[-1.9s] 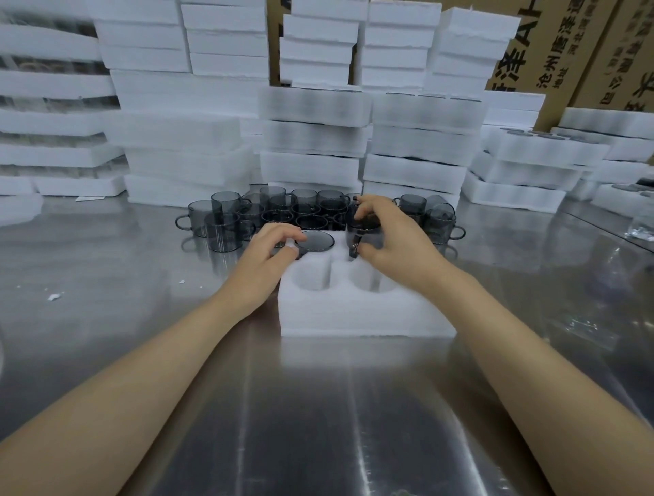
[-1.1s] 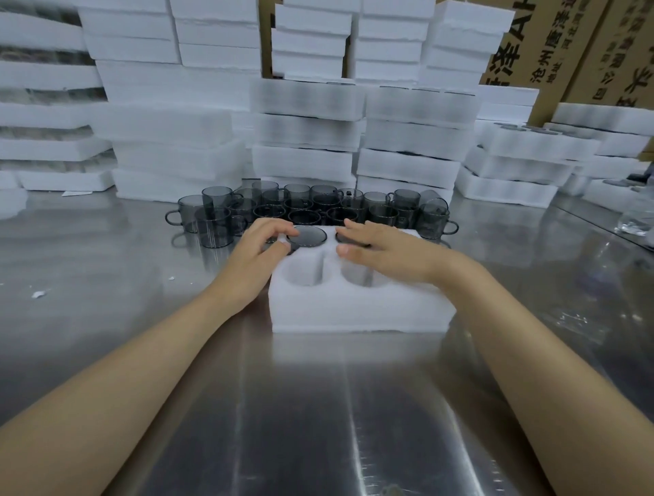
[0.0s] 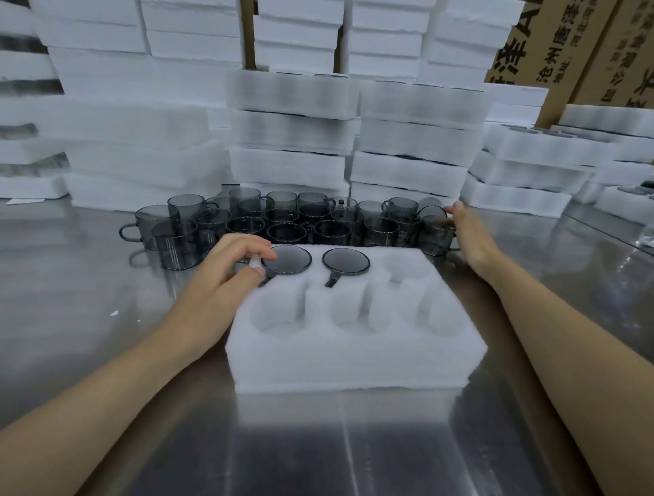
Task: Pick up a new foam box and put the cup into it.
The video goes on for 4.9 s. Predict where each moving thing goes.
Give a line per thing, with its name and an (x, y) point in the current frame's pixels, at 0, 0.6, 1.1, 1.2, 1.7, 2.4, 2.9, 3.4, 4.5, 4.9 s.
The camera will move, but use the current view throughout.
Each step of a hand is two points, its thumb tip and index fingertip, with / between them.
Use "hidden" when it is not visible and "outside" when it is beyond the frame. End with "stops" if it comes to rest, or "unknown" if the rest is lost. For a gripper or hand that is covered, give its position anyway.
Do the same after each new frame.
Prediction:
smoky glass cup: (434, 219) (438, 218) (437, 219) (436, 219) (482, 215) (424, 220) (405, 257) (408, 256) (400, 266) (402, 268)
right hand: (459, 201)/(439, 212) (470, 200)/(451, 202) (457, 221)/(452, 212) (454, 216)/(447, 210) (495, 224)/(495, 210) (412, 217)/(406, 212) (398, 239)/(396, 245) (408, 214)/(397, 236) (390, 257)/(377, 239) (394, 244)/(381, 242)

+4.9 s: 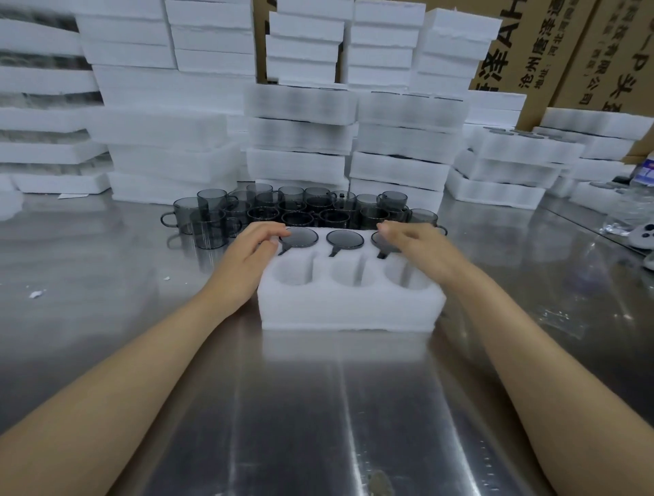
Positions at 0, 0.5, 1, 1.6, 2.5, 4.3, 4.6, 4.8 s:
smoky glass cup: (423, 220) (423, 220) (419, 228) (444, 193) (409, 264) (403, 274) stops
right hand: (382, 224)/(373, 224) (417, 234)/(425, 210) (420, 238)/(422, 224) (457, 174)/(458, 194) (399, 286)/(380, 245) unknown

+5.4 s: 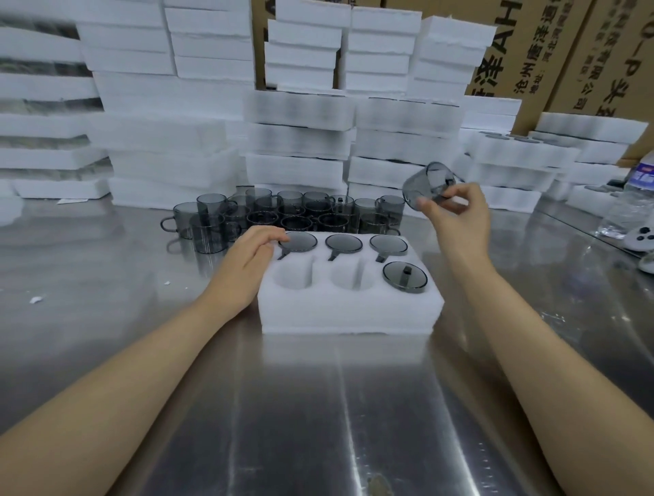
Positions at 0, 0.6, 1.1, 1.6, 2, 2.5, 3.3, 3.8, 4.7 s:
white foam tray: (349, 284) (349, 284) (349, 284) (349, 284) (349, 284) (349, 284) (354, 288) (353, 276) (335, 235)
smoky glass cup: (343, 244) (343, 244) (343, 244) (343, 244) (343, 244) (343, 244) (343, 244) (342, 236) (339, 201)
smoky glass cup: (388, 245) hidden hidden hidden hidden hidden hidden (389, 235) (389, 202)
smoky glass cup: (405, 276) (405, 276) (405, 276) (405, 276) (405, 276) (405, 276) (405, 276) (405, 272) (390, 258)
smoky glass cup: (428, 187) (349, 252) (350, 263) (350, 266) (350, 269) (347, 272) (349, 276) (354, 270) (341, 261)
left hand: (268, 243)/(289, 239) (267, 244)/(290, 239) (267, 244)/(290, 239) (267, 244)/(290, 238) (267, 244)/(290, 238) (267, 244)/(290, 239) (272, 246)/(289, 228) (283, 247)/(282, 220) (335, 265)/(250, 183)
right hand: (419, 195)/(444, 193) (359, 267)/(373, 245) (353, 277)/(336, 235) (347, 283)/(329, 243) (350, 278)/(331, 249) (350, 290)/(325, 259) (353, 292)/(333, 271) (375, 242)/(398, 228) (356, 261)/(391, 195)

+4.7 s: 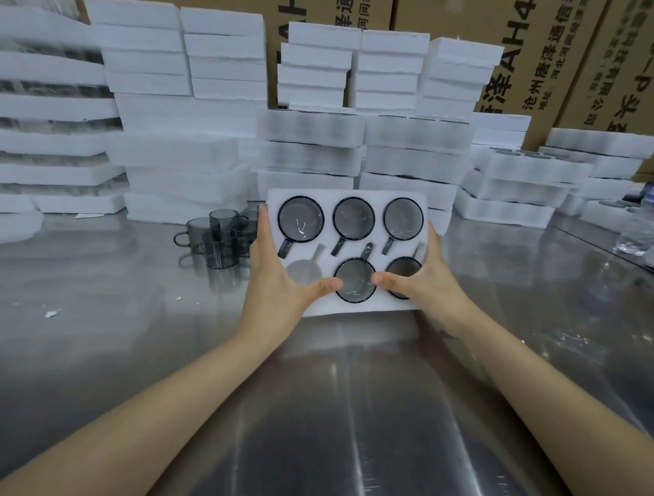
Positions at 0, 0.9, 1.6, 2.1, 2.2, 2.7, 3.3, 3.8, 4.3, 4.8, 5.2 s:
white foam tray: (347, 253) (346, 252) (384, 283) (383, 306) (380, 307) (376, 295) (376, 296) (378, 304) (371, 306) stops
smoky glass cup: (354, 219) (351, 218) (371, 235) (367, 260) stops
smoky glass cup: (403, 219) (401, 217) (421, 232) (412, 262) stops
smoky glass cup: (405, 277) (401, 275) (445, 279) (437, 298) stops
smoky glass cup: (355, 279) (353, 278) (385, 284) (378, 298) stops
smoky glass cup: (402, 223) (402, 223) (402, 223) (402, 223) (402, 223) (402, 223) (422, 221) (418, 174) (326, 243) (320, 285) (321, 289)
left hand: (348, 283)/(263, 200) (343, 273)/(263, 204) (309, 254)/(300, 229) (308, 255)/(313, 259) (306, 261)/(315, 258) (302, 256)/(305, 251) (303, 255)/(306, 252) (298, 253)/(295, 250) (295, 253)/(299, 254) stops
right hand: (369, 279)/(403, 212) (364, 266)/(405, 217) (425, 244)/(409, 227) (445, 236)/(421, 265) (445, 240)/(433, 256) (422, 232)/(414, 210) (428, 231)/(433, 226) (430, 172)/(434, 174) (328, 248)/(330, 229) (311, 288)/(315, 275) (307, 280)/(312, 286)

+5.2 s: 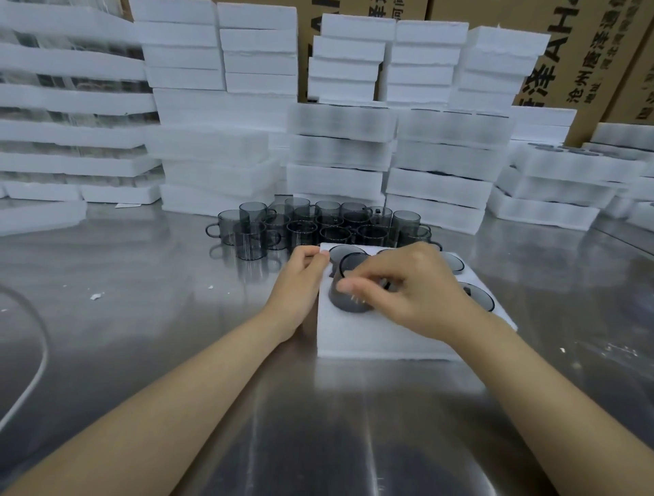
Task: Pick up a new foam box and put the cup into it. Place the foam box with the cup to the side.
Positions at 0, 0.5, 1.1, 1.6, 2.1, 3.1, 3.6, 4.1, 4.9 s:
white foam tray: (407, 305) (407, 305) (415, 302) (414, 298) (415, 289) (415, 286) (477, 256) (513, 256) (506, 249)
smoky glass cup: (398, 257) (398, 257) (398, 257) (402, 252) (406, 243) (405, 242) (476, 214) (525, 232) (516, 230)
smoky glass cup: (450, 263) (450, 263) (450, 263) (451, 253) (458, 243) (461, 241) (535, 231) (558, 248) (546, 249)
smoky glass cup: (475, 298) (475, 298) (475, 298) (474, 297) (479, 295) (479, 297) (545, 278) (508, 252) (498, 248)
smoky glass cup: (409, 296) (409, 296) (409, 296) (415, 294) (417, 291) (414, 292) (478, 256) (483, 234) (477, 229)
smoky glass cup: (353, 284) (349, 287) (350, 287) (353, 283) (361, 279) (357, 288) (415, 233) (462, 219) (458, 214)
left hand: (324, 247)/(327, 249) (325, 248)/(327, 248) (329, 258)/(316, 219) (374, 282)/(378, 260) (396, 283)/(365, 267) (376, 278)/(368, 235) (303, 234)/(305, 224) (315, 246)/(333, 251) (281, 234)/(288, 219)
right hand: (339, 274)/(343, 281) (339, 264)/(317, 250) (440, 238)/(449, 223) (445, 247)/(448, 257) (454, 234)/(454, 246) (462, 224)/(460, 230) (529, 223)/(528, 229) (559, 233)/(557, 250) (337, 298)/(313, 274)

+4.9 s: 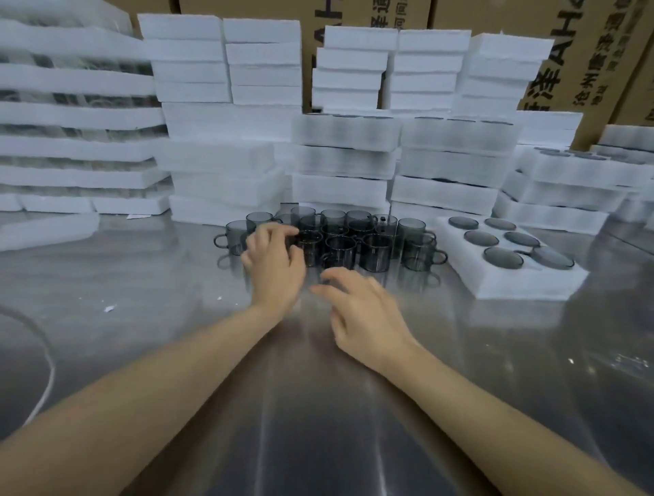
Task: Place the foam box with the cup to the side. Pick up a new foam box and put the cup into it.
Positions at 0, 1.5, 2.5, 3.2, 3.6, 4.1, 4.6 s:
white foam tray: (216, 156) (354, 96) (379, 325) (426, 321) (432, 320) stops
smoky glass cup: (419, 252) (419, 252) (420, 253) (409, 202) (394, 245) (376, 263) (371, 274)
left hand: (287, 245)/(294, 231) (369, 154)/(378, 112) (300, 279)/(312, 251) (354, 277)/(371, 261) (356, 277)/(369, 256) (361, 274)/(374, 256) (329, 264)/(346, 245)
right hand: (343, 309)/(319, 286) (394, 267)/(373, 256) (406, 256)/(409, 261) (419, 213)/(410, 205) (401, 232)/(394, 247) (376, 259)/(375, 267) (368, 280)/(367, 286)

